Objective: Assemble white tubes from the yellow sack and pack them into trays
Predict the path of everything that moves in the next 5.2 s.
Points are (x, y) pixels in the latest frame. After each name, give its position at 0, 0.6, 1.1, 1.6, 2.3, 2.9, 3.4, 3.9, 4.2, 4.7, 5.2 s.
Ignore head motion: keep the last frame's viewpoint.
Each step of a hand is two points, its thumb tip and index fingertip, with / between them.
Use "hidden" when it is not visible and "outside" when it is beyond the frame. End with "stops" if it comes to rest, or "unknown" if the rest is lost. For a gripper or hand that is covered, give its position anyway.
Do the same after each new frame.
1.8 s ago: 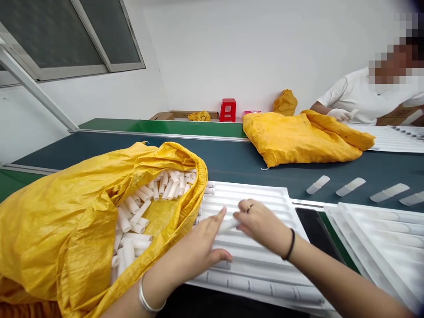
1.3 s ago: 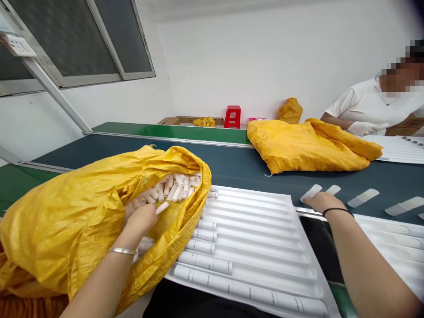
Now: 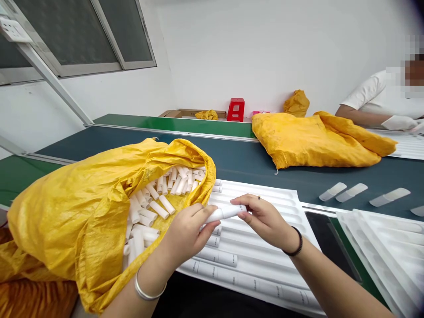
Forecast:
white tube: (212, 216) (226, 213) (236, 213) (266, 207) (353, 191) stops
white printed cap: (231, 211) (237, 211) (249, 209) (283, 205) (403, 191) stops
white tube: hidden hidden hidden (172, 201) (214, 192) hidden (243, 211) (308, 185) (320, 185) stops
white printed cap: hidden hidden hidden hidden (233, 190) hidden (243, 213) (317, 177) (347, 182) stops
white tube: hidden hidden hidden hidden hidden hidden hidden (168, 206) (188, 194) (217, 215) (221, 217)
white printed cap: hidden hidden hidden hidden hidden (227, 257) (227, 257) (227, 257) (227, 257) (236, 215) (245, 214)
left hand: (216, 222)/(219, 210) (222, 223)/(227, 202) (217, 224)/(222, 201) (160, 208)/(167, 206) (206, 213)/(206, 204) (213, 220)/(217, 210) (220, 232)/(218, 206) (164, 207)/(171, 204) (185, 200)/(188, 193) (216, 224)/(220, 210) (217, 223)/(223, 212)
right hand: (239, 213)/(231, 204) (240, 210)/(232, 208) (252, 207)/(252, 203) unknown

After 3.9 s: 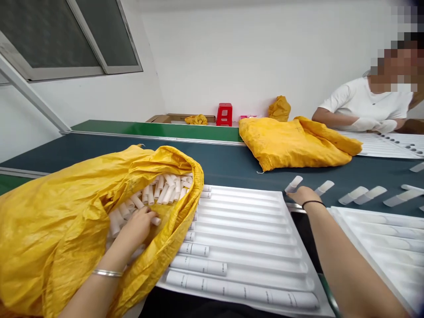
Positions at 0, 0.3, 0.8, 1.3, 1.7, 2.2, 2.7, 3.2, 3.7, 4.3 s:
white tube: (290, 188) (388, 202) stops
white printed cap: (297, 180) (403, 195) stops
white tube: (153, 219) (168, 207) hidden hidden hidden (289, 190) (355, 196) stops
white printed cap: (217, 268) (217, 268) (220, 226) (226, 227) (224, 233) (296, 185) (368, 189) stops
white tube: hidden hidden hidden hidden hidden hidden (160, 200) (194, 230) (213, 242) (218, 238)
white printed cap: hidden hidden hidden hidden hidden (235, 292) (235, 292) (236, 249) (235, 231) (237, 229)
left hand: (151, 219)/(159, 216) (172, 211)/(175, 204) (203, 234)/(207, 220) (204, 233)/(210, 221) (216, 238)/(222, 225) (168, 188)/(172, 182) (164, 204)/(166, 200) (197, 227)/(189, 215) (221, 242)/(223, 236) (217, 243)/(220, 225)
right hand: (283, 184)/(286, 189) (228, 254)/(228, 255) (228, 230)/(220, 218) (236, 228)/(227, 216) (234, 234)/(225, 223) (283, 182)/(291, 191) (252, 255)/(249, 261) (239, 256)/(234, 248) (247, 235)/(233, 224) (242, 229)/(233, 221)

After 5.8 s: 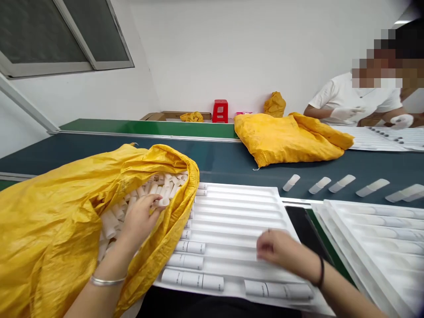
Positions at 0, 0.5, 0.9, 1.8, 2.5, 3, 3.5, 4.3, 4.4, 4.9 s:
white tube: (160, 202) (174, 226) hidden hidden (191, 240) (282, 186) (327, 195) stops
white printed cap: (256, 288) (239, 251) (233, 219) (223, 224) (210, 227) (290, 178) (338, 189) stops
white tube: hidden hidden hidden hidden hidden hidden (154, 215) (185, 228) (188, 227) (206, 218)
white printed cap: hidden hidden hidden hidden hidden hidden (189, 250) (209, 219) (210, 219) (221, 213)
left hand: (157, 207)/(158, 202) (187, 212)/(183, 201) (205, 232)/(206, 221) (207, 235)/(217, 219) (200, 211)/(203, 190) (149, 210)/(144, 205) (165, 219)/(170, 204) (195, 234)/(200, 220) (195, 232)/(201, 219) (196, 226)/(198, 204)
right hand: (263, 231)/(266, 235) (246, 259)/(240, 251) (243, 219)/(234, 210) (234, 223)/(227, 214) (225, 221)/(223, 218) (280, 188)/(291, 196) (197, 253)/(195, 252) (220, 222)/(209, 211) (218, 222)/(211, 212) (232, 211)/(229, 205)

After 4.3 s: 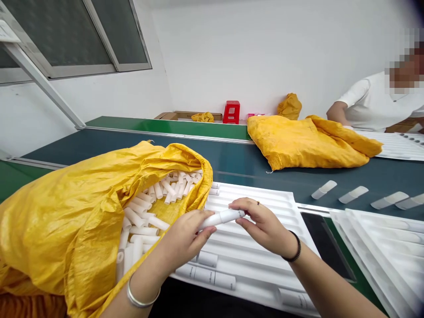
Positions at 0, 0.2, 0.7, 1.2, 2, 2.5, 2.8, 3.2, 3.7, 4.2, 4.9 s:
white tube: (209, 221) (213, 220) (224, 215) (253, 208) (339, 190) stops
white printed cap: (231, 215) (231, 216) (237, 212) (269, 208) (396, 190) stops
white tube: hidden hidden hidden hidden (190, 208) (205, 222) (214, 219) (219, 221) (218, 222) (264, 212) (352, 192)
white printed cap: (208, 259) (208, 259) (208, 259) (208, 259) (223, 209) (231, 214) (236, 212) (235, 218) (237, 220) (282, 208) (364, 186)
white tube: hidden hidden hidden hidden hidden hidden hidden (165, 221) (165, 221) (164, 222) (197, 210)
white printed cap: hidden hidden hidden hidden hidden hidden hidden (229, 277) (229, 277) (229, 277) (232, 238)
left hand: (214, 229)/(218, 216) (214, 227)/(219, 215) (213, 222)/(215, 200) (168, 192)/(176, 189) (194, 210)/(184, 202) (212, 228)/(216, 215) (215, 228)/(220, 212) (218, 231)/(224, 214) (224, 228)/(225, 196) (154, 222)/(161, 219) (202, 216)/(186, 191)
right hand: (239, 220)/(228, 209) (236, 220)/(229, 209) (248, 211)/(245, 205) unknown

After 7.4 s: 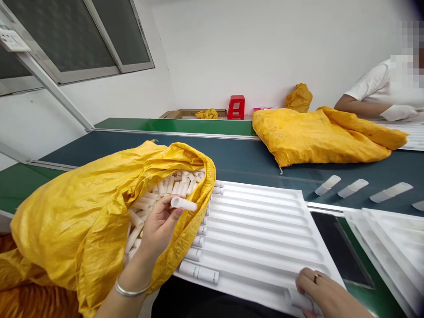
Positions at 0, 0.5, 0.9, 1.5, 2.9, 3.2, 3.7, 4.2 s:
white tube: (184, 204) (237, 231) (231, 233) (239, 228) (363, 192) stops
white printed cap: hidden (270, 228) (262, 228) (260, 227) (378, 185) stops
white tube: hidden hidden hidden hidden (208, 201) hidden (266, 220) (273, 214)
white printed cap: hidden (333, 309) (333, 309) (333, 309) hidden (278, 227) (270, 216) (276, 214)
left hand: (182, 206)/(179, 198) (228, 230)/(222, 220) (234, 239)/(235, 228) (234, 236)/(242, 220) (197, 204)/(198, 197) (240, 230)/(246, 214) (229, 223)/(234, 213) (231, 222)/(237, 212)

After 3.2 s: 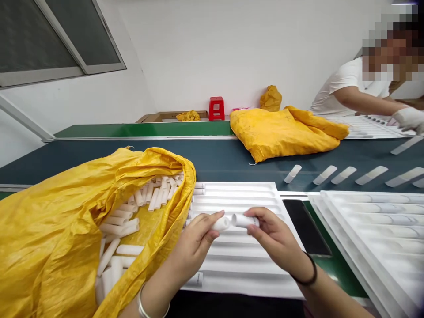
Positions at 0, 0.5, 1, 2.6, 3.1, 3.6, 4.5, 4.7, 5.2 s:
white tube: (219, 223) (205, 218) (206, 213) (205, 218) (238, 179) (260, 182) stops
white printed cap: (245, 221) (232, 212) (234, 210) (223, 209) (252, 184) (270, 173) stops
white tube: hidden hidden hidden hidden hidden (115, 223) (183, 225) (183, 220) (187, 233)
white printed cap: hidden hidden hidden hidden (193, 280) (193, 280) (204, 233) (220, 213) (210, 225)
left hand: (215, 229)/(221, 213) (205, 224)/(210, 213) (206, 223)/(212, 212) (220, 230)/(222, 230) (175, 222)/(177, 207) (111, 233)/(121, 224) (177, 228)/(172, 216) (181, 227)/(179, 219) (193, 240)/(198, 229)
right hand: (251, 227)/(245, 216) (241, 216)/(232, 205) (243, 216)/(234, 204) (239, 224)/(229, 215) (254, 188)/(253, 188) (253, 201)/(260, 208) (211, 234)/(205, 225) (226, 217)/(220, 207) (221, 229)/(209, 220)

